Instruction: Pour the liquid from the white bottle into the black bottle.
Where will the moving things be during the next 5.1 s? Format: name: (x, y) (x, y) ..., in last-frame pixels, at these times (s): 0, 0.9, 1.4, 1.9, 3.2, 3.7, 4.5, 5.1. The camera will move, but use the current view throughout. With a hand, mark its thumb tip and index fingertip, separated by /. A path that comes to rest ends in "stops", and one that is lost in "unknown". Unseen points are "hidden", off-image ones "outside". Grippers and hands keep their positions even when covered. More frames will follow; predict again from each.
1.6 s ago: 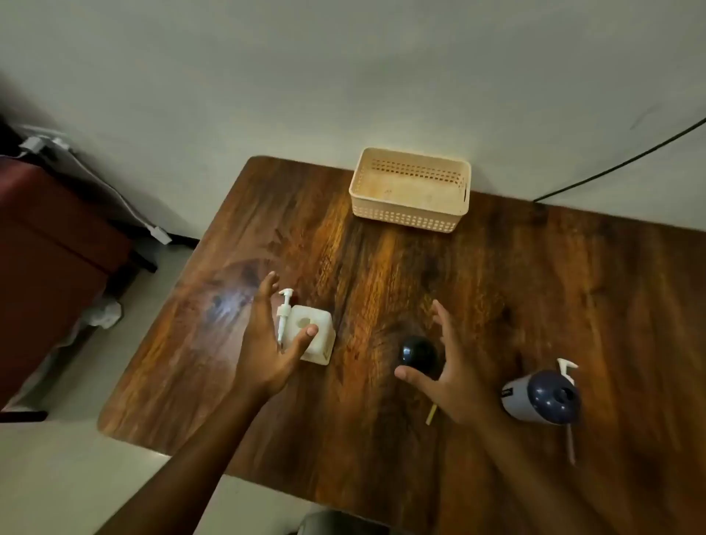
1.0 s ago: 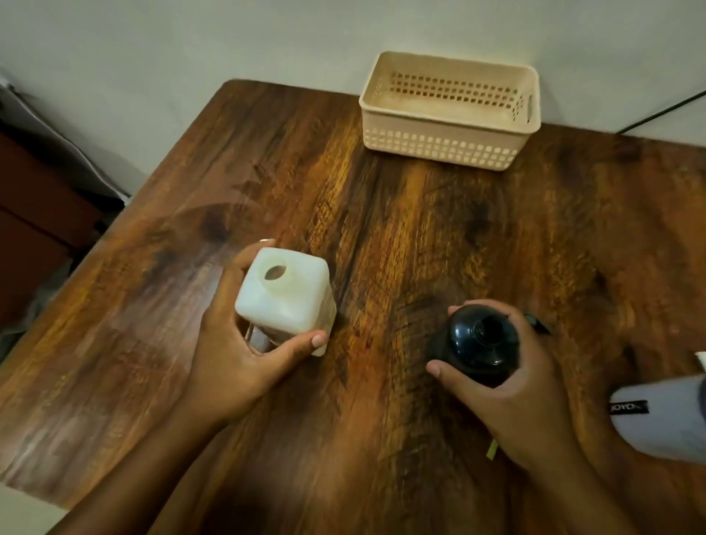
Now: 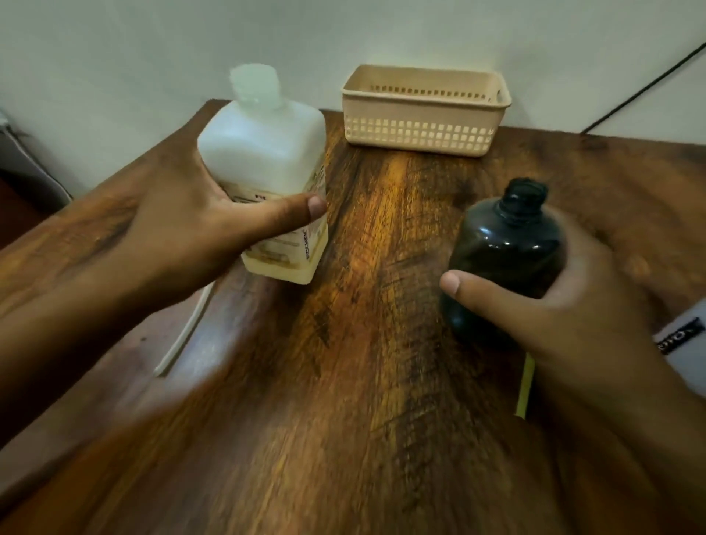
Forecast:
black round bottle: hidden (702, 323) (677, 316) (649, 300) (686, 283) (667, 274) (673, 266) (695, 266)

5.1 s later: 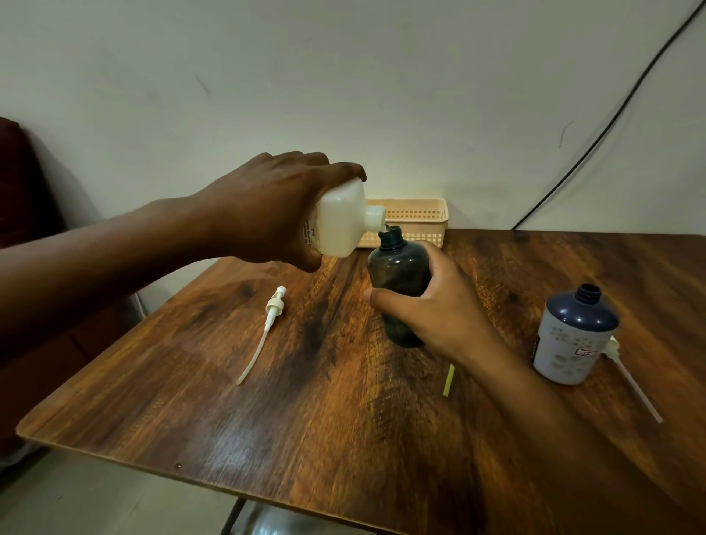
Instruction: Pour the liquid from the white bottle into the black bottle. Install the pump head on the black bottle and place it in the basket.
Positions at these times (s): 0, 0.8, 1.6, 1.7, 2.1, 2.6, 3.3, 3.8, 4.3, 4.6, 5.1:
white square bottle: (334, 220) (334, 217) (336, 214) (335, 213) (335, 213) (336, 214) (318, 228) (313, 290) (317, 302) stops
black round bottle: (400, 287) (399, 286) (400, 285) (400, 284) (399, 284) (399, 284) (411, 265) (431, 278) (468, 280) (527, 291) (575, 314)
black pump head with yellow tube: (450, 375) (450, 375) (450, 375) (450, 375) (450, 375) (450, 375) (450, 375) (450, 375) (450, 375) (450, 375) (477, 344)
left hand: (324, 265)/(360, 172) (322, 261)/(361, 168) (321, 259)/(361, 164) (322, 257)/(362, 164) (322, 257)/(364, 164) (324, 258)/(362, 164) (354, 244)/(338, 180) (333, 291)/(310, 251) (346, 263)/(278, 204) (458, 255)/(447, 223) (481, 329)/(464, 317)
right hand: (368, 292)/(388, 251) (366, 290)/(388, 249) (367, 289)/(387, 249) (367, 289)/(387, 247) (366, 287)/(387, 246) (365, 287)/(387, 245) (375, 264)/(398, 224) (396, 275)/(422, 239) (432, 278)/(457, 240) (487, 286)/(518, 242) (531, 308)/(561, 265)

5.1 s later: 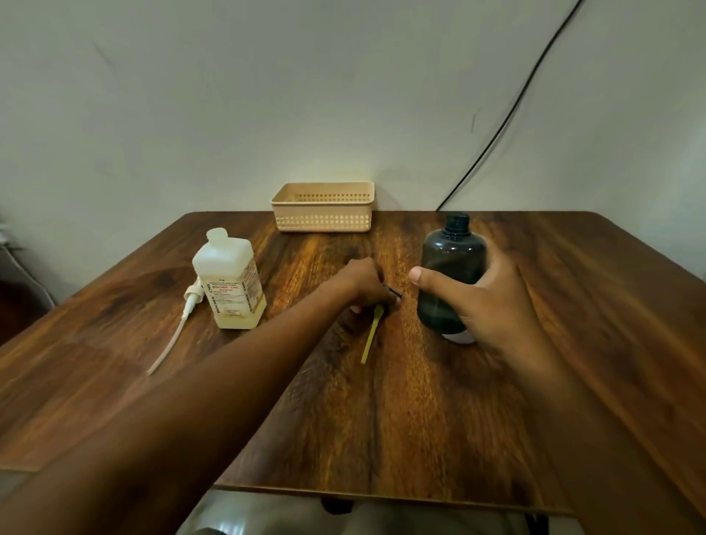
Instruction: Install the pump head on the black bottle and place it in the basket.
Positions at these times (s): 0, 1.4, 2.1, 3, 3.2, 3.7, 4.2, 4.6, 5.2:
black round bottle: (451, 277) (315, 272) (318, 257) (316, 259) (316, 256) (317, 259) (318, 253) (315, 255) (301, 254)
black pump head with yellow tube: (378, 312) (176, 46) (256, 154) (274, 169) (285, 170) (294, 175) (291, 167) (297, 168) (276, 156)
left hand: (396, 301)/(381, 292) (274, 59)/(277, 56) (320, 186)/(323, 172) (321, 194)/(318, 152) (302, 198)/(314, 141) (312, 199)/(306, 132) (312, 194)/(324, 171) (306, 196)/(319, 142) (309, 189)/(309, 138)
right hand: (414, 273)/(442, 234) (281, 273)/(315, 225) (286, 255)/(317, 216) (283, 254)/(315, 210) (284, 249)/(312, 211) (287, 252)/(318, 211) (287, 248)/(318, 206) (284, 247)/(313, 208) (268, 247)/(297, 201)

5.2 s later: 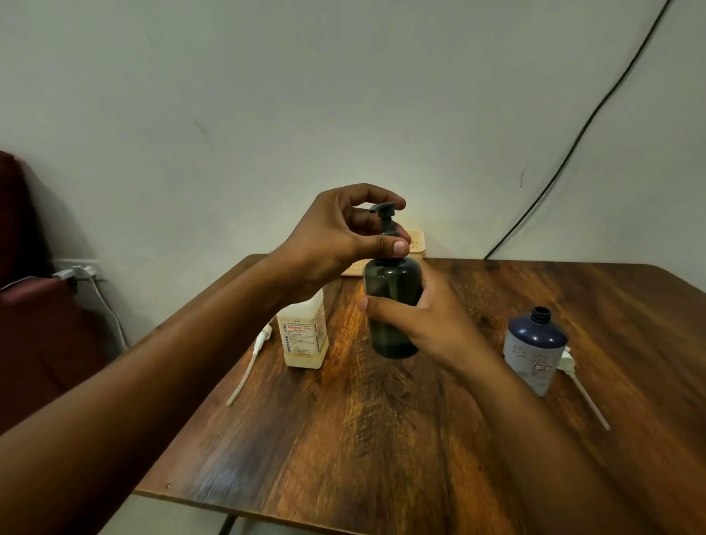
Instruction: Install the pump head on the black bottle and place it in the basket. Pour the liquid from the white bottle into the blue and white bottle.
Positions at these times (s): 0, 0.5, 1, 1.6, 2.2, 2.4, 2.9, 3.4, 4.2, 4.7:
white square bottle: (302, 327) (302, 327) (302, 327) (302, 327) (302, 327) (302, 327) (302, 327) (302, 327) (353, 313) (422, 312)
black round bottle: (393, 306) (382, 254) (357, 222) (345, 237) stops
black pump head with yellow tube: (388, 228) (384, 197) (361, 188) (347, 215) stops
blue and white bottle: (534, 351) (534, 351) (534, 351) (534, 351) (534, 351) (534, 351) (534, 351) (534, 351) (534, 351) (547, 368)
left hand: (399, 249)/(396, 206) (331, 227)/(319, 184) (318, 223)/(310, 197) (317, 238)/(312, 216) (311, 239)/(305, 220) (306, 238)/(300, 219) (304, 242)/(297, 220) (320, 306)/(285, 257) (379, 313)/(351, 282) (454, 317)/(426, 275)
right hand: (362, 298)/(382, 258) (354, 244)/(380, 217) (340, 218)/(360, 201) (334, 239)/(348, 224) (332, 235)/(355, 223) (332, 225)/(357, 210) (331, 245)/(353, 211) (354, 295)/(381, 244) (488, 286)/(520, 232) (508, 365)/(541, 311)

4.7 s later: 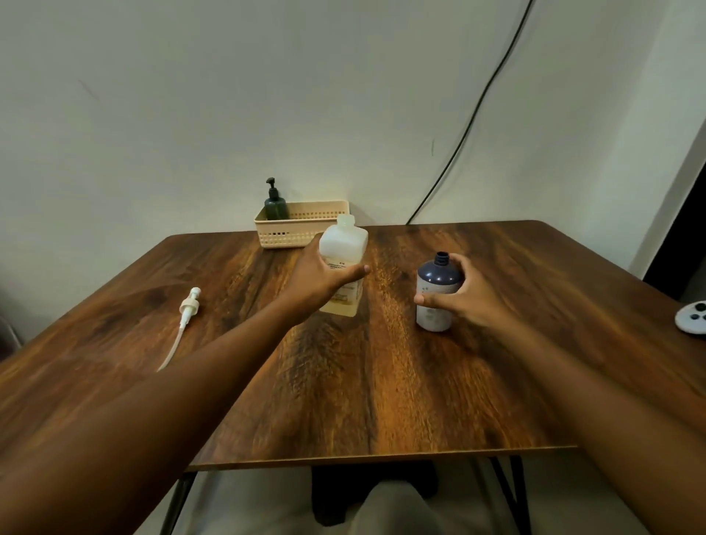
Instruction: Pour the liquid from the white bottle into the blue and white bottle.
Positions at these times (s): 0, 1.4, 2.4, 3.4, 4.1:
white square bottle: (343, 267) (240, 229) (237, 224) (236, 208) (236, 204)
blue and white bottle: (438, 293) (299, 268) (298, 267) stops
left hand: (369, 266)/(344, 232) (252, 262)/(251, 208) (238, 258)/(245, 197) (222, 241)/(247, 173) (221, 237)/(247, 169)
right hand: (414, 301)/(443, 257) (275, 276)/(294, 237) (273, 276)/(291, 236) (270, 272)/(290, 233) (269, 272)/(289, 231)

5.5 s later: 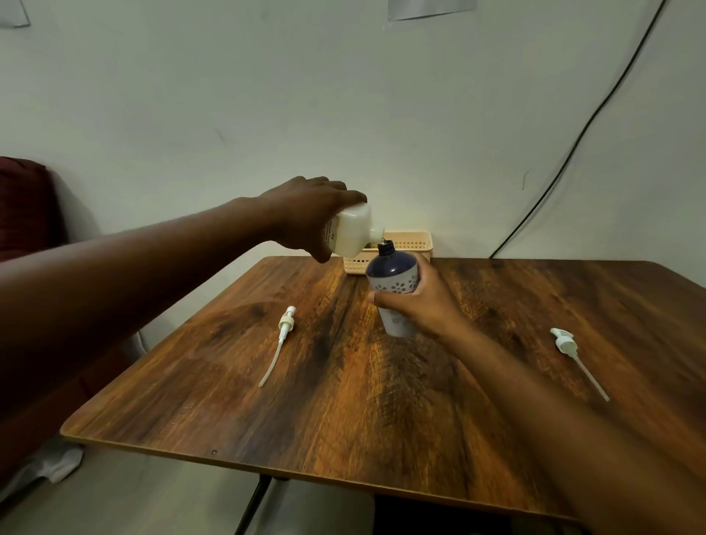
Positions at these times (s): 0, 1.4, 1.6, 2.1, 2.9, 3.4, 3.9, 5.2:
white square bottle: (345, 229) (348, 222) (348, 223) (349, 222) (351, 220) (353, 220) (355, 218) (365, 255)
blue and white bottle: (394, 290) (397, 286) (396, 286) (396, 287) (396, 288) (396, 289) (396, 289) (437, 271)
left hand: (327, 258)/(361, 199) (326, 249)/(365, 193) (327, 248)/(366, 192) (326, 246)/(368, 195) (325, 243)/(372, 196) (326, 241)/(376, 194) (327, 238)/(379, 191) (388, 264)/(365, 223)
right hand: (370, 297)/(391, 259) (373, 292)/(393, 254) (373, 293)/(393, 255) (371, 293)/(392, 253) (371, 294)/(392, 255) (372, 295)/(394, 257) (371, 294)/(394, 257) (410, 272)/(439, 239)

